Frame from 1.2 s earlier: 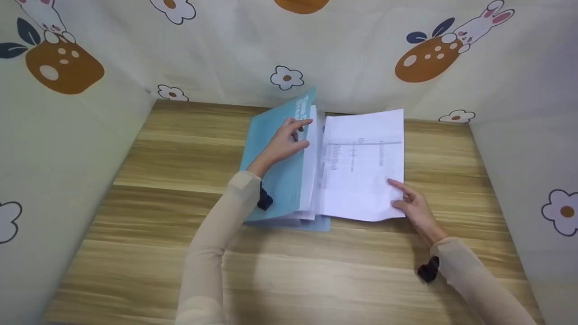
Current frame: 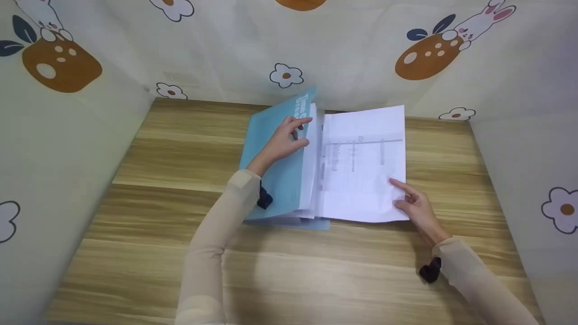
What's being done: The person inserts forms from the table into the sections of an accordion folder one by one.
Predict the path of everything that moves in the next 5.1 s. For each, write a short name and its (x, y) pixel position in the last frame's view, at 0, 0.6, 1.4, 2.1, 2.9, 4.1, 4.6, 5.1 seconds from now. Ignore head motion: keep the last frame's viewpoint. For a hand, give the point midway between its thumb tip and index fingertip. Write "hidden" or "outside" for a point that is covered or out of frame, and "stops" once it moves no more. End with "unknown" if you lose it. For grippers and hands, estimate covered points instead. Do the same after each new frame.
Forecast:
white printed form: (363, 166) (355, 164) (342, 166) (331, 169) (327, 170) (324, 170) stops
right hand: (389, 194) (382, 188) (367, 188) (353, 190) (340, 189) (324, 190) stops

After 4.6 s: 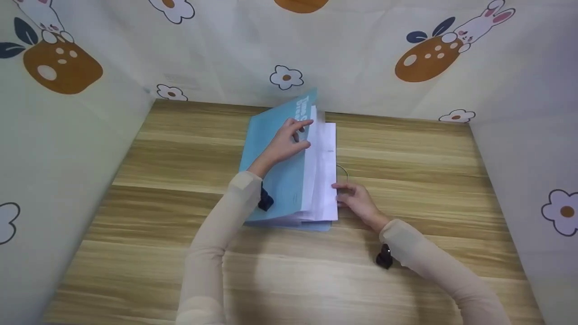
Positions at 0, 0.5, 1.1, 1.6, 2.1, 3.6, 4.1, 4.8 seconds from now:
right hand: (331, 195) (327, 194) (322, 193) (324, 195) (321, 194) (318, 187) (330, 183) unknown

